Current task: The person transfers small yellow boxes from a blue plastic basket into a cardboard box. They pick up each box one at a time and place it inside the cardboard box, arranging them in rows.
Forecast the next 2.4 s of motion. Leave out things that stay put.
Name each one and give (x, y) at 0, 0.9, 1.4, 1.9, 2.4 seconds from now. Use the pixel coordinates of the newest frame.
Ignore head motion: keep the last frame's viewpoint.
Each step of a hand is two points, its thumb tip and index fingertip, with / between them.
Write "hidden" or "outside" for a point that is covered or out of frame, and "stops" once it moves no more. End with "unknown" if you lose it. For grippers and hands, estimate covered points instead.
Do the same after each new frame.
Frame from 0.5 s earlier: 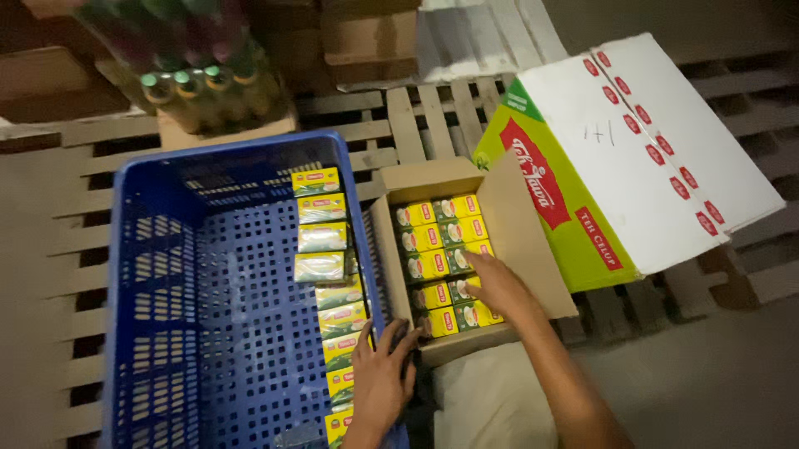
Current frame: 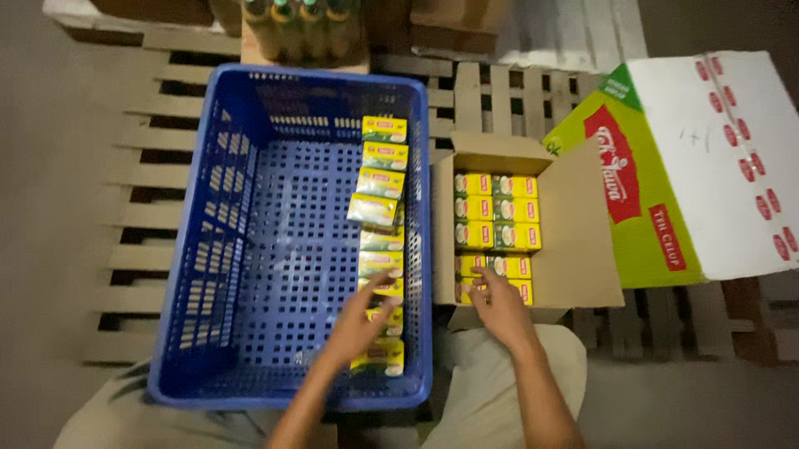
small yellow and green tea box: (378, 357) (377, 351) (373, 339) (370, 284) (424, 289)
left hand: (396, 297)/(395, 267) (375, 353)/(350, 324) (368, 336)/(344, 318) (363, 304)/(347, 267) (414, 311)/(403, 261)
right hand: (473, 290)/(473, 272) (456, 287)/(457, 275) (457, 289)/(458, 273) (462, 289)/(459, 273) (435, 319)/(451, 258)

